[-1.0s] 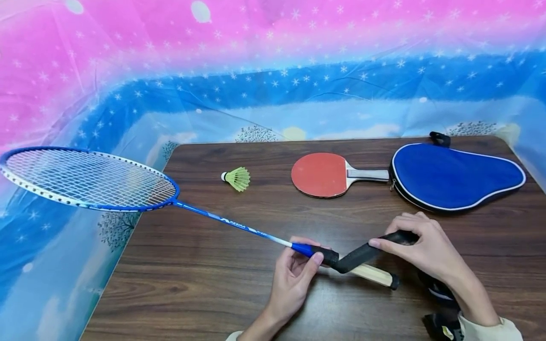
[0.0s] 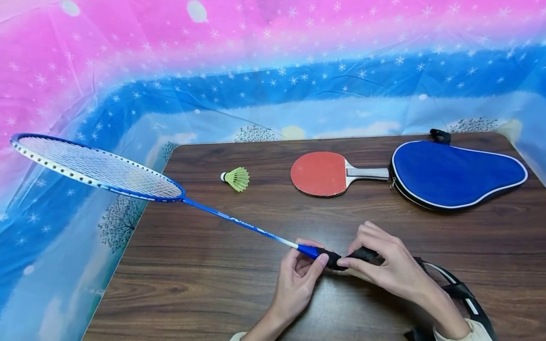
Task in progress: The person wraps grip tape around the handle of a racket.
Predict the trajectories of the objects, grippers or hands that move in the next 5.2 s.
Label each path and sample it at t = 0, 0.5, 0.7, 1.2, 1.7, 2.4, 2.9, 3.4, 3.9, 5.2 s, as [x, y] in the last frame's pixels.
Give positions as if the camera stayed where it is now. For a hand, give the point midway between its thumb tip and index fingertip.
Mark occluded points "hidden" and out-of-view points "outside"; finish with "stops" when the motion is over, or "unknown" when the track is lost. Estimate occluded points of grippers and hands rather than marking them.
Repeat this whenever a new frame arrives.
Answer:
blue and white badminton racket: [205, 208] [208, 212] [210, 210] [219, 206] [212, 213] [210, 216] [211, 216] [211, 204] [214, 197] [212, 195]
left hand: [316, 249] [319, 251] [318, 251] [321, 253] [321, 254] [322, 256] [325, 258] [320, 251] [314, 247] [312, 240]
right hand: [335, 255] [337, 247] [336, 250] [337, 255] [335, 250] [341, 253] [348, 259] [339, 255] [338, 252] [344, 251]

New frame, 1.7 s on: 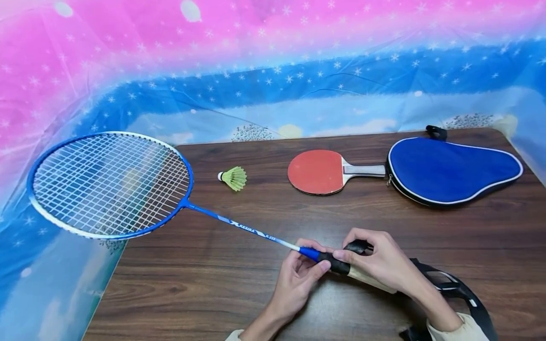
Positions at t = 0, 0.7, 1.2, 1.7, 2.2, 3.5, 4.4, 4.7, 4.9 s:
blue and white badminton racket: [208, 213] [207, 216] [207, 216] [207, 204] [210, 197] [209, 195] [207, 190] stops
left hand: [317, 252] [319, 254] [321, 256] [317, 249] [311, 245] [309, 238] stops
right hand: [332, 248] [338, 251] [345, 256] [335, 253] [334, 250] [341, 249] [342, 241] stops

